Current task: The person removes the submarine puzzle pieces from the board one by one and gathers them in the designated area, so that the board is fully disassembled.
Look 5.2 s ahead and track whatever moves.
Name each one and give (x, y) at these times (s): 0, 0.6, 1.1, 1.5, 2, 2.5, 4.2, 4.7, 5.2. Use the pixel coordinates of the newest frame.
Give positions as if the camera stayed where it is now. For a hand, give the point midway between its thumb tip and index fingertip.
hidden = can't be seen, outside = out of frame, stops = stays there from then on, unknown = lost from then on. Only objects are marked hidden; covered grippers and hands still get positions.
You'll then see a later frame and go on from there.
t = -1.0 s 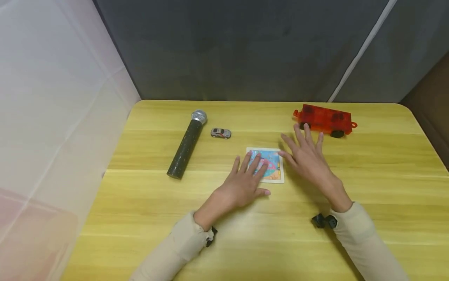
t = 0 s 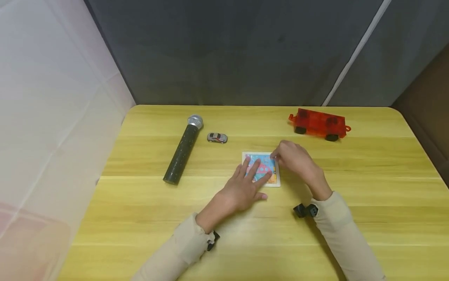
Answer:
light blue corner puzzle piece: (271, 159) (271, 159) (271, 159) (271, 159) (271, 159) (271, 157) (322, 154) (328, 158) (324, 157)
right hand: (265, 157) (262, 156) (262, 155) (265, 156) (264, 156) (264, 154) (314, 149) (321, 152) (317, 152)

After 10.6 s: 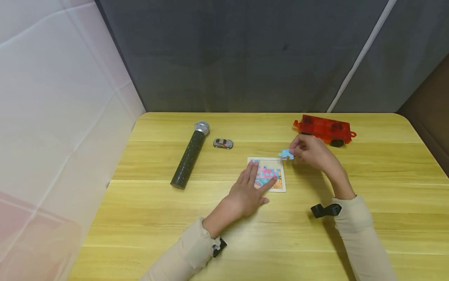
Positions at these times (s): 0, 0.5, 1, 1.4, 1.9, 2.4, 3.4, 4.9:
light blue edge puzzle piece: (286, 155) (300, 153) (313, 158) (315, 159) (313, 159) (315, 162) stops
right hand: (279, 151) (293, 151) (306, 155) (308, 157) (306, 156) (306, 158) (287, 150) (250, 163)

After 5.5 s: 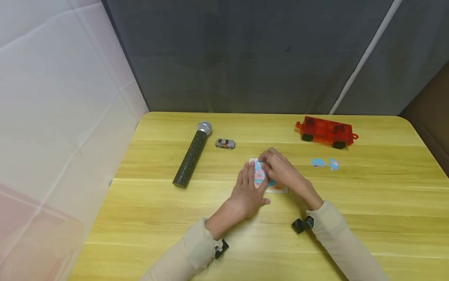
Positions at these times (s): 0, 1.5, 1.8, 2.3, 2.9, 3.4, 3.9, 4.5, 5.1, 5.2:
blue and pink corner puzzle piece: (258, 165) (274, 161) (283, 157) (301, 159) (302, 160) (302, 161) hidden hidden hidden (305, 158)
right hand: (252, 162) (266, 157) (276, 153) (291, 154) (296, 155) (290, 153) (276, 159) (267, 170) stops

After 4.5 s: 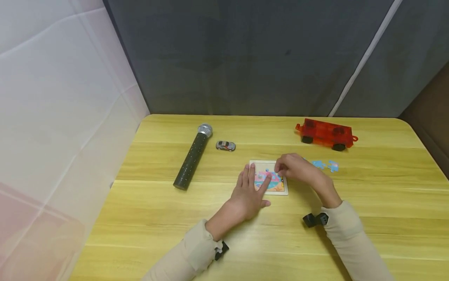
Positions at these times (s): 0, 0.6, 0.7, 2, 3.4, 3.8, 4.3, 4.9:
right hand: (267, 172) (268, 173) (268, 173) (269, 173) (270, 171) (270, 171) (271, 171) (275, 168)

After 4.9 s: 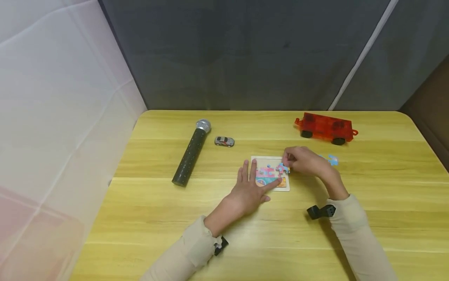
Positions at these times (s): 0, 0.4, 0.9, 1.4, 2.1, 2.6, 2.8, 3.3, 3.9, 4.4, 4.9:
pink and blue edge puzzle piece: (283, 169) (307, 172) (330, 172) (338, 176) stops
right hand: (275, 164) (298, 167) (323, 168) (330, 172) (332, 172) (325, 163) (314, 154) (291, 150) (259, 167) stops

